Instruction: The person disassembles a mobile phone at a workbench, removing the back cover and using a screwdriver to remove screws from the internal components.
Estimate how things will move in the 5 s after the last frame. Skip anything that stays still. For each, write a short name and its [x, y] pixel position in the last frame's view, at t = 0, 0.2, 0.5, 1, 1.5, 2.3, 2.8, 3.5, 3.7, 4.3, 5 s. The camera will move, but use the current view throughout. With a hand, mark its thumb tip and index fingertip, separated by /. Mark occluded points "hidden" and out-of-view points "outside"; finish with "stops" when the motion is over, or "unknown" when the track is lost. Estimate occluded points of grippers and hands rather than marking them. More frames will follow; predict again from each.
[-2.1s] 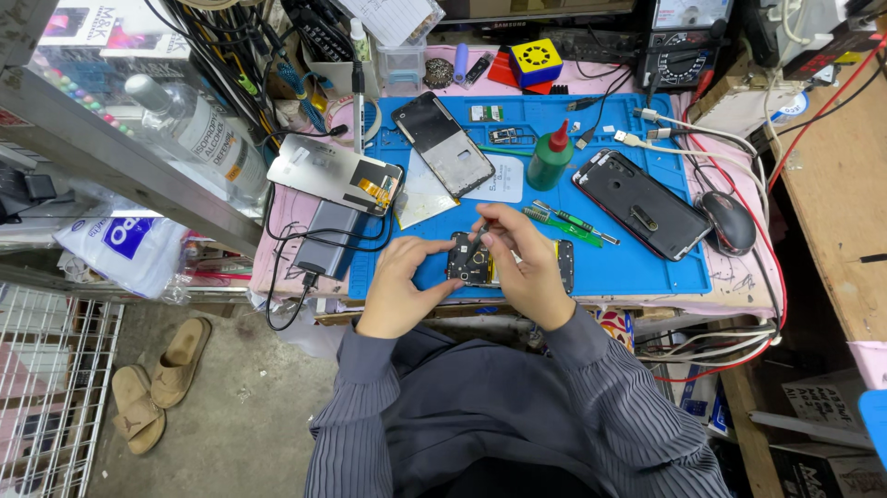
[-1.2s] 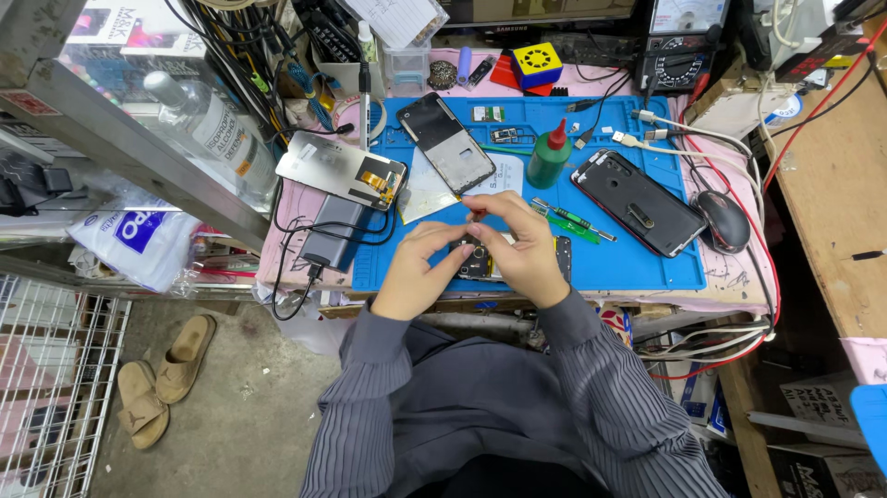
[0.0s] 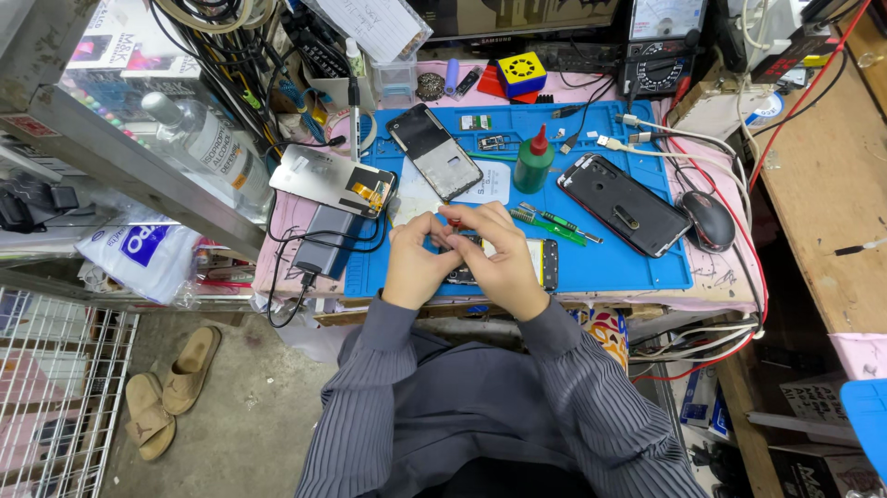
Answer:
small precision screwdriver with red cap: [452, 230] [453, 230] [446, 237] [465, 227] [484, 227] [473, 233] [467, 233] [473, 225] [463, 230] [482, 221] [494, 243]
left hand: [464, 247]/[446, 240] [458, 259]/[453, 239] [460, 258]/[446, 231] [461, 268]/[439, 238] [441, 281]/[440, 261] [444, 282]/[439, 253] [455, 258]/[454, 235] [474, 252]/[467, 229] [479, 248]/[468, 235] [482, 253]/[471, 224] [455, 287]/[450, 250]
right hand: [453, 242]/[443, 212] [457, 243]/[439, 212] [453, 247]/[437, 215] [470, 239]/[463, 201] [485, 234]/[485, 194] [474, 238]/[463, 206] [473, 241]/[463, 209] [478, 235]/[464, 208] [474, 239]/[463, 215] [486, 230]/[473, 200] [494, 249]/[500, 208]

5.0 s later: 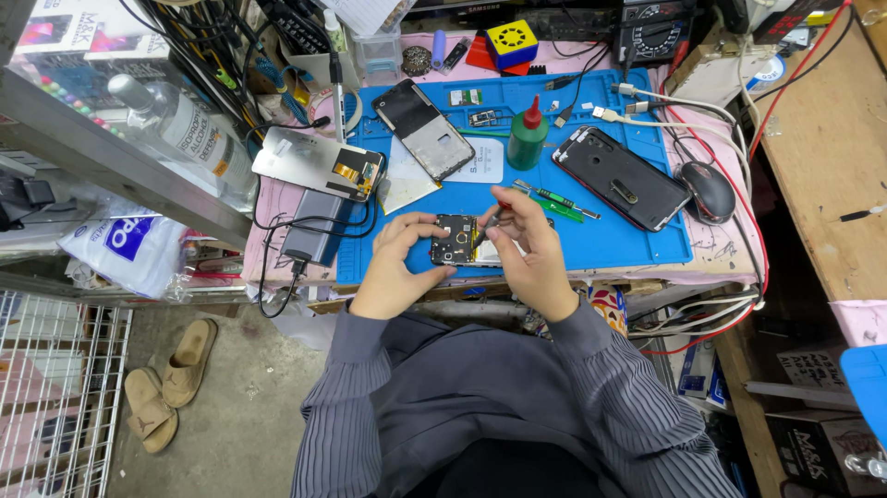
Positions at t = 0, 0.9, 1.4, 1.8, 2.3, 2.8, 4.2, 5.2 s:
small precision screwdriver with red cap: [489, 225] [485, 207] [469, 212] [451, 221] [461, 213] [482, 221] [464, 227] [468, 237]
left hand: [451, 273]/[444, 235] [433, 244]/[435, 236] [419, 238]/[421, 229] [424, 243]/[425, 233] [437, 250]/[438, 238] [438, 248]/[439, 238] [455, 253]/[462, 227] [473, 262]/[476, 243]
right hand: [490, 232]/[494, 189] [486, 218]/[501, 172] [470, 223]/[477, 181] [454, 234]/[448, 197] [464, 223]/[463, 178] [480, 231]/[486, 181] [471, 233]/[457, 208] [474, 241]/[456, 220]

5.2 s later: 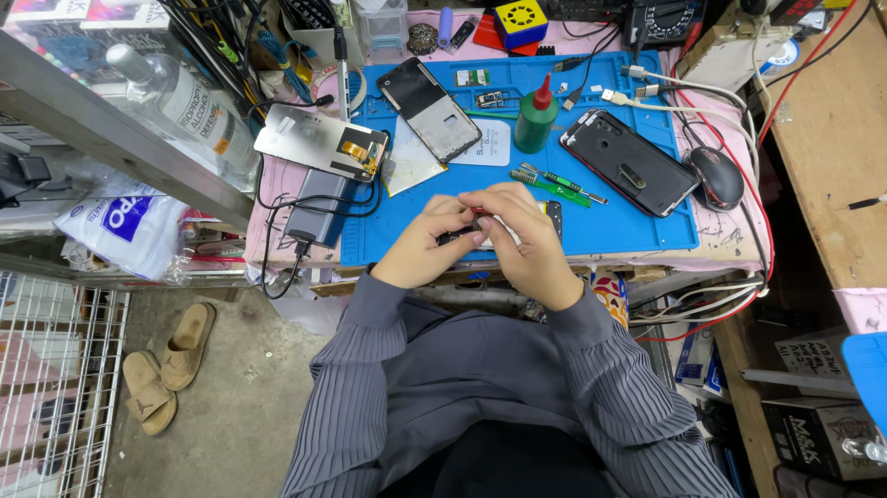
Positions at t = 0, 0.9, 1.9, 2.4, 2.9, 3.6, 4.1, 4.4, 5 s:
small precision screwdriver with red cap: [477, 217] [482, 209] [503, 217] [505, 221] [489, 214] [449, 231] [446, 223] [447, 235] [442, 232]
left hand: [481, 243]/[484, 224] [466, 234]/[466, 206] [453, 261]/[450, 249] [465, 269]/[461, 255] [447, 259]/[442, 247] [442, 252]/[436, 237] [436, 246]/[430, 234] [454, 248]/[453, 232] [458, 238]/[441, 228]
right hand: [484, 221]/[466, 198] [483, 218]/[482, 179] [504, 222]/[519, 181] [506, 226]/[522, 187] [484, 222]/[492, 184] [460, 240]/[443, 211] [458, 233]/[441, 210] [458, 240]/[434, 226] [448, 245]/[430, 221]

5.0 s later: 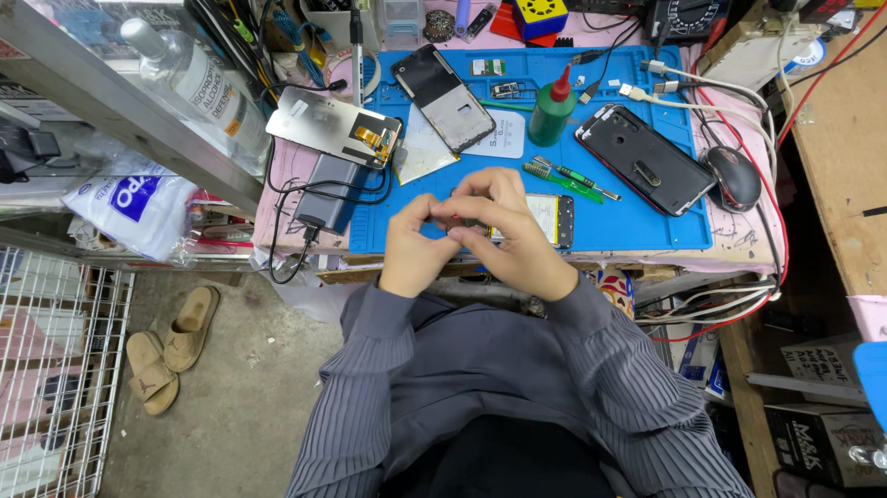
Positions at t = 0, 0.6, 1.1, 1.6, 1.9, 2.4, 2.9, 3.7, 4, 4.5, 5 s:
small precision screwdriver with red cap: [453, 221] [468, 211] [487, 200] [475, 200] [467, 202] [462, 208] [451, 201] [440, 213] [442, 207] [449, 200] [447, 193]
left hand: [468, 229]/[451, 218] [472, 235]/[463, 214] [464, 242]/[462, 220] [437, 246]/[439, 235] [438, 248]/[440, 232] [442, 250]/[444, 230] [444, 245]/[443, 226] [439, 239]/[434, 218] [450, 226]/[449, 208] [452, 223]/[439, 209] [447, 225]/[434, 198]
right hand: [460, 234]/[443, 210] [472, 223]/[454, 194] [495, 203]/[490, 167] [484, 206]/[481, 165] [476, 206]/[471, 165] [473, 208]/[463, 169] [457, 209]/[438, 169] [450, 220]/[422, 202] [444, 213]/[425, 197] [450, 208]/[431, 180] [454, 204]/[431, 170]

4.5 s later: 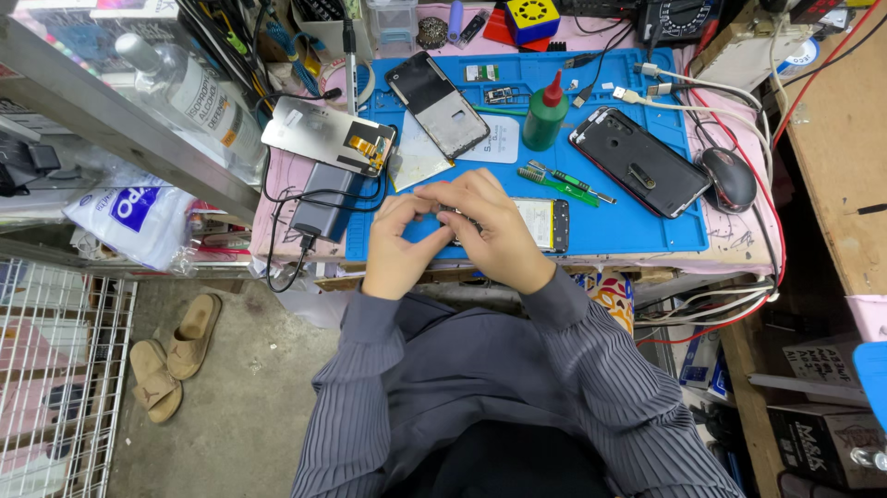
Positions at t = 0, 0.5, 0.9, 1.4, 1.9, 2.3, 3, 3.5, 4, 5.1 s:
small precision screwdriver with red cap: [443, 209] [442, 202] [440, 206] [446, 207] [459, 200] [457, 200] [446, 199] [449, 195] stops
left hand: [448, 232]/[435, 217] [443, 233]/[429, 207] [449, 237]/[431, 210] [444, 239]/[430, 225] [441, 247]/[437, 239] [443, 241]/[439, 240] [441, 237]/[437, 231] [439, 243]/[439, 236] [443, 241]/[438, 244] [439, 258]/[437, 254]
right hand: [445, 217]/[425, 190] [448, 214]/[424, 181] [443, 217]/[423, 188] [454, 219]/[428, 184] [467, 206]/[453, 169] [467, 204]/[453, 164] [449, 208]/[426, 175] [450, 209]/[432, 168] [462, 208]/[437, 165] [452, 207]/[437, 166]

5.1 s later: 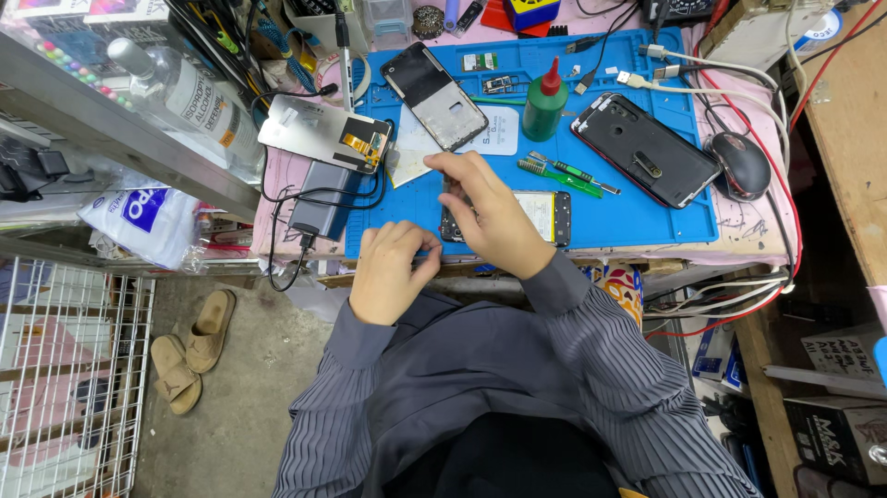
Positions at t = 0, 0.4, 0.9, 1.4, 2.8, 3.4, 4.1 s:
small precision screwdriver with red cap: [448, 187] [463, 180] [497, 183] [521, 194] [483, 190] [454, 190] [513, 159]
left hand: [436, 254]/[434, 250] [440, 250]/[436, 247] [442, 224]/[440, 223] [444, 218]/[439, 214] [443, 224]/[444, 209] [439, 225]/[439, 209] [451, 233]/[442, 205]
right hand: [447, 202]/[429, 161] [462, 194]/[459, 148] [492, 197]/[501, 153] [523, 200]/[545, 160] [485, 199]/[489, 155] [451, 203]/[433, 162] [514, 163]/[522, 115]

